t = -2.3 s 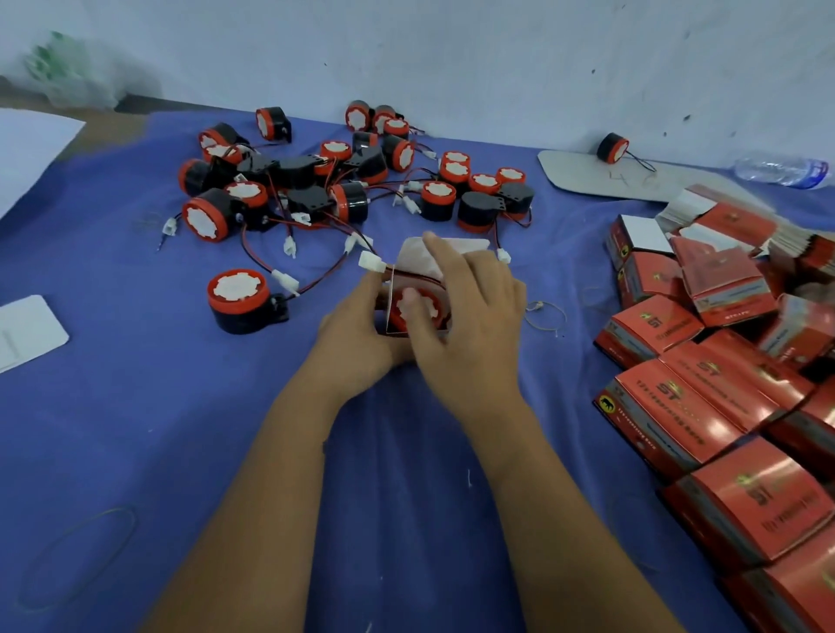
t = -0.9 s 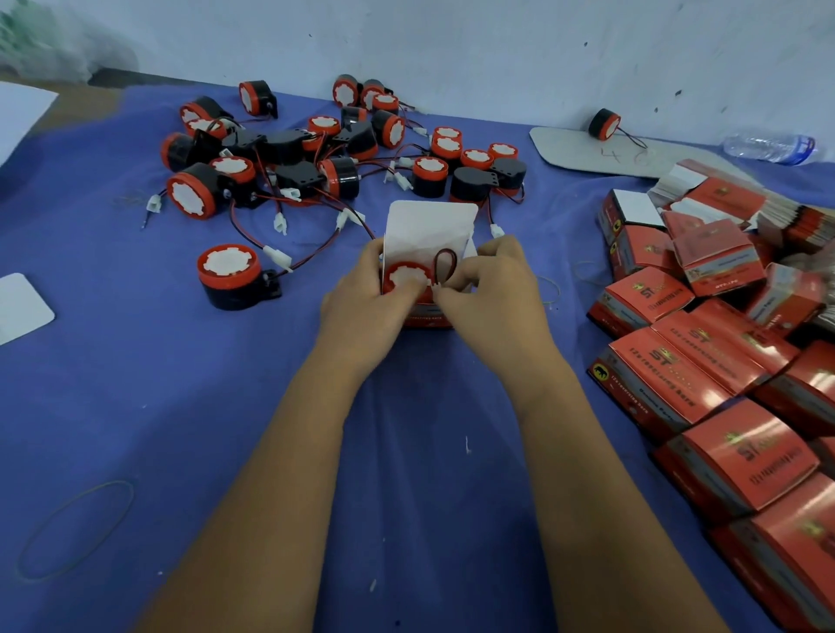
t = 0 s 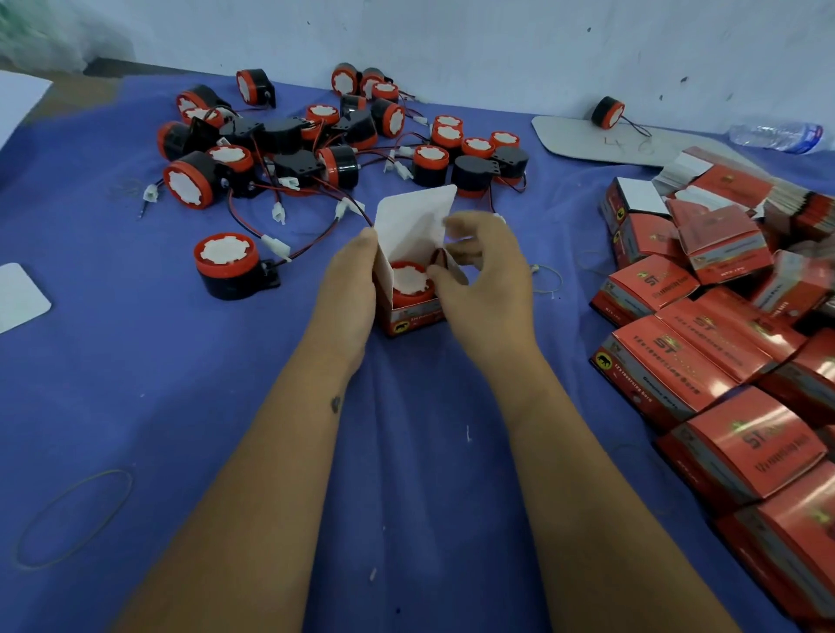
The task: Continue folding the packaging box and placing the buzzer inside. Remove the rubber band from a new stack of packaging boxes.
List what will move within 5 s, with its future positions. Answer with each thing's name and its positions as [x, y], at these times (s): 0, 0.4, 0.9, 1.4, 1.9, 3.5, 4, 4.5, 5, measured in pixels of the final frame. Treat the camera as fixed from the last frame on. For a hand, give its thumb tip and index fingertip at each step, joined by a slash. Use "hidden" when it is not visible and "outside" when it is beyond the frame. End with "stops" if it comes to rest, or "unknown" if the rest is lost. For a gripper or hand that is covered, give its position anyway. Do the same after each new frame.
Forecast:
red buzzer packaging box: [412, 295] [426, 295] [416, 301] [415, 289] [419, 283] [615, 296] stops
banded stack of flat boxes: [799, 209] [799, 209] [799, 209] [799, 209] [799, 209] hidden [665, 72] [376, 204] [447, 252]
left hand: [369, 236]/[405, 245] [402, 259]/[411, 235] [409, 269]/[404, 253] [400, 272]/[408, 251] [390, 283]/[404, 253] [499, 206]/[529, 205] [498, 189]/[526, 190] [369, 227]/[383, 222] [409, 216]/[406, 208]
right hand: [437, 270]/[439, 229] [452, 259]/[470, 226] [485, 311]/[429, 270] [430, 284]/[426, 253] [444, 275]/[442, 266] unknown

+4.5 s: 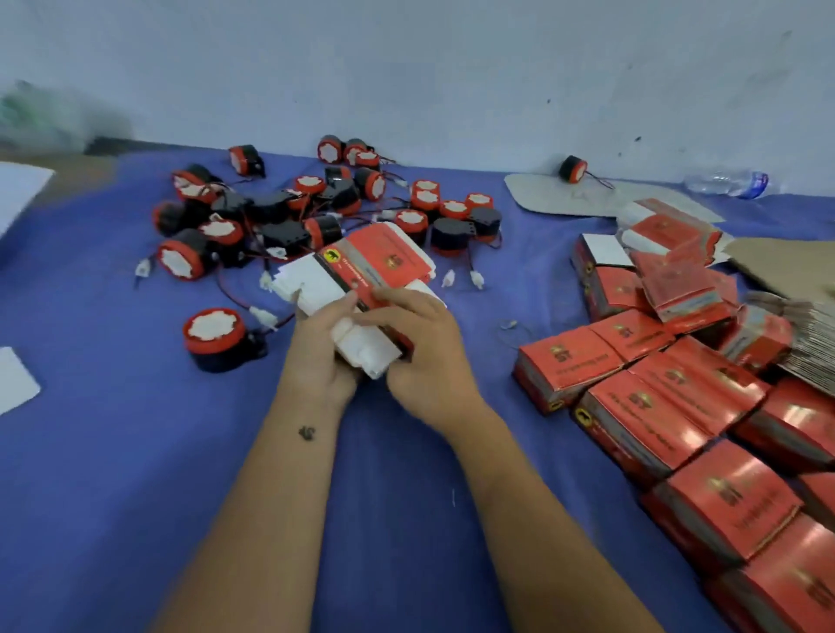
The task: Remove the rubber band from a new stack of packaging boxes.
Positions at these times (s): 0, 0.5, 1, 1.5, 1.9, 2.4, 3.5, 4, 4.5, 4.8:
banded stack of flat boxes: [355, 285] [419, 332] [390, 345] [387, 377] [392, 375] [375, 365] [388, 363] [384, 377] [409, 348] [377, 315]
red buzzer packaging box: hidden [428, 323] [425, 319] [424, 299] [417, 299] [431, 288] [443, 281] [423, 303] [439, 265] [478, 263]
red buzzer packaging box: hidden hidden hidden hidden hidden [491, 235] [491, 221] [458, 227] [527, 243] [570, 270]
left hand: [352, 296]/[365, 289] [387, 292]/[385, 279] [342, 278]/[337, 276] [331, 278]/[359, 291] [380, 315]/[362, 282] [355, 304]/[307, 250] [354, 309]/[360, 314] [326, 281]/[352, 300] [401, 348]/[369, 348] [353, 319]/[312, 329]
right hand: [396, 357]/[361, 320] [450, 294]/[496, 268] [481, 293]/[498, 297] [485, 284]/[510, 311] [455, 307]/[459, 304] [478, 308]/[492, 288] [495, 301]/[503, 284] [473, 305]/[475, 289] [456, 301]/[468, 290] [490, 301]/[508, 290]

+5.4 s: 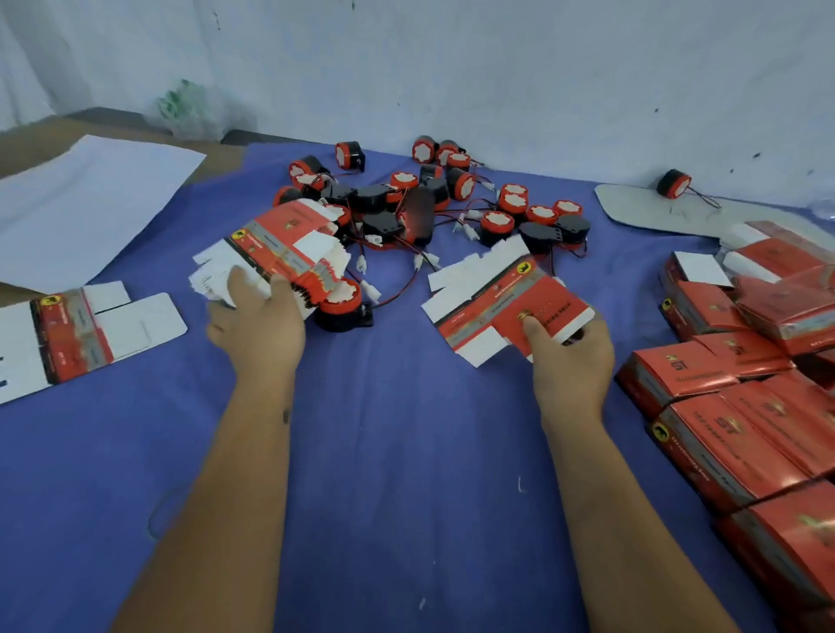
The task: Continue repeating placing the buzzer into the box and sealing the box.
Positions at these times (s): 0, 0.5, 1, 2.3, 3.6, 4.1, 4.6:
red buzzer packaging box: [496, 303] [491, 265] [456, 283] [515, 278] [527, 321] [502, 279] [494, 312]
left hand: [269, 282]/[244, 272] [452, 277]/[420, 251] [414, 289]/[442, 277] [537, 341]/[510, 252] [490, 291]/[512, 269] [500, 304]/[462, 228] [462, 289]/[485, 247]
right hand: [529, 313]/[544, 311] [522, 309]/[530, 294] [505, 315]/[506, 294] [568, 302]/[560, 299] [572, 279]/[561, 265] [585, 286]/[552, 258] [499, 299]/[534, 257]

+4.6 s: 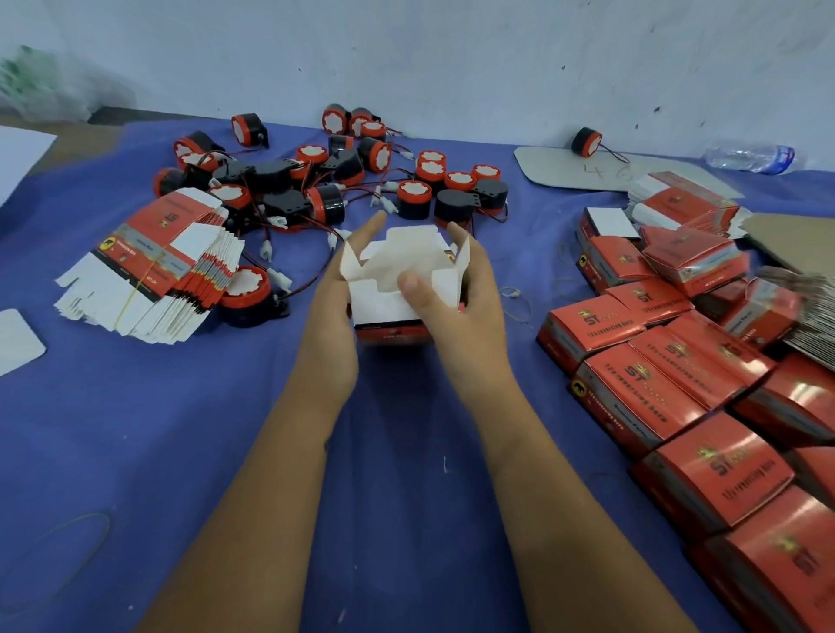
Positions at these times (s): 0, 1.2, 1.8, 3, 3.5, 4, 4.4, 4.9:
red buzzer packaging box: [402, 287] [408, 316] [403, 311] [230, 216] [251, 214] [273, 212] [378, 287] [383, 288]
red and black buzzer: [247, 296] [247, 296] [247, 296] [265, 300] [256, 295] [417, 227] [405, 274] [376, 289]
left hand: [365, 265]/[384, 217] [394, 284]/[413, 274] [391, 302]/[403, 259] [240, 236]/[217, 224] unknown
right hand: [402, 273]/[438, 223] [431, 289]/[403, 278] [424, 282]/[410, 268] [267, 325]/[265, 286] [239, 315]/[271, 279] [394, 248]/[454, 209] [397, 296]/[427, 237] [396, 297]/[391, 271]

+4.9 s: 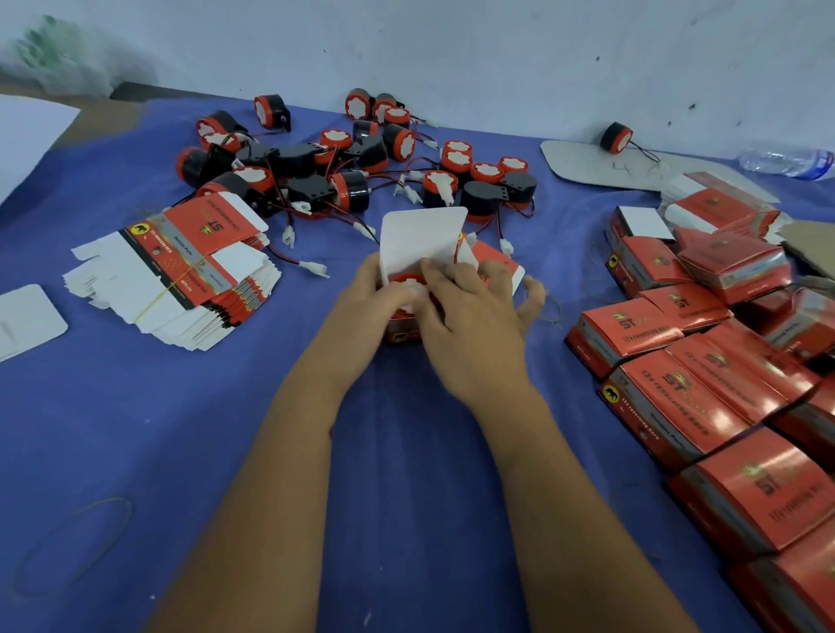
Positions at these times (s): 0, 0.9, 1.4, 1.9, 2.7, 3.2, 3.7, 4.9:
red buzzer packaging box: [411, 281] [416, 300] [422, 316] [429, 313] [425, 315] [417, 326] [414, 325] [435, 309]
red and black buzzer: [408, 282] [419, 298] [425, 308] [415, 304] hidden hidden hidden hidden
left hand: [412, 288]/[414, 259] [411, 293]/[407, 269] [409, 286]/[424, 274] [413, 288]/[423, 263] [400, 298]/[413, 277] [409, 320]/[422, 285] [404, 291]/[420, 273] [416, 293]/[411, 239]
right hand: [424, 291]/[419, 264] [420, 285]/[403, 298] [422, 272]/[419, 242] [448, 303]/[452, 292] [464, 307]/[440, 277] [433, 324]/[439, 290] [437, 294]/[433, 279] [410, 332]/[431, 278]

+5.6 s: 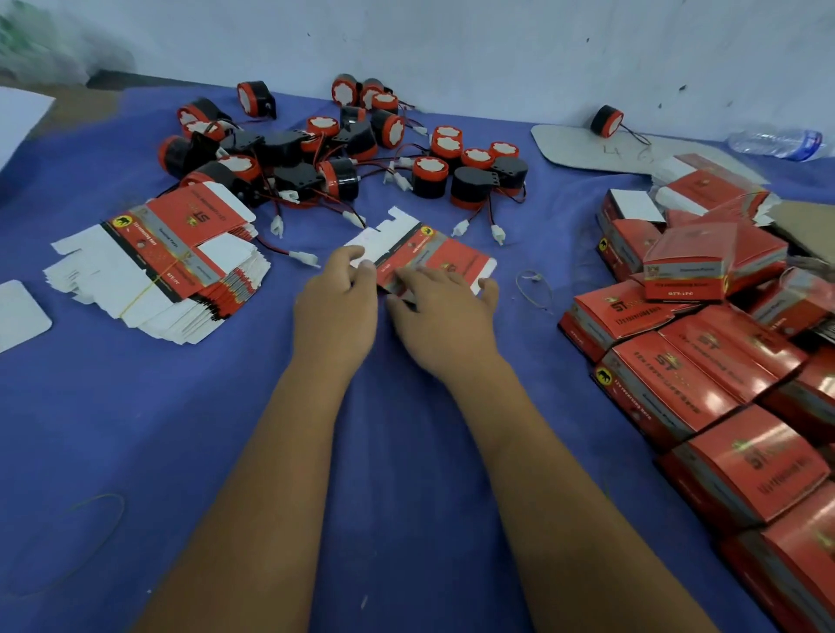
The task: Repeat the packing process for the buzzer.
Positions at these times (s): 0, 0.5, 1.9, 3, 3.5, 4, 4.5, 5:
red buzzer packaging box: [417, 257] [399, 243] [430, 267] [426, 300] [423, 289] [346, 224] [217, 168] [218, 176]
red and black buzzer: [338, 179] [338, 179] [338, 179] [338, 179] [338, 179] [338, 179] [338, 179] [387, 207]
left hand: [366, 260]/[369, 248] [331, 225]/[326, 189] [433, 268]/[396, 209] [392, 241]/[427, 253] [383, 246]/[386, 217] [388, 231]/[353, 227] [277, 210]/[248, 213] [297, 213]/[250, 215]
right hand: [396, 292]/[399, 288] [447, 208]/[479, 137] [443, 247]/[449, 239] [453, 263]/[432, 253] [460, 244]/[425, 258] [396, 283]/[383, 236] [350, 179]/[354, 123] [364, 215]/[378, 190]

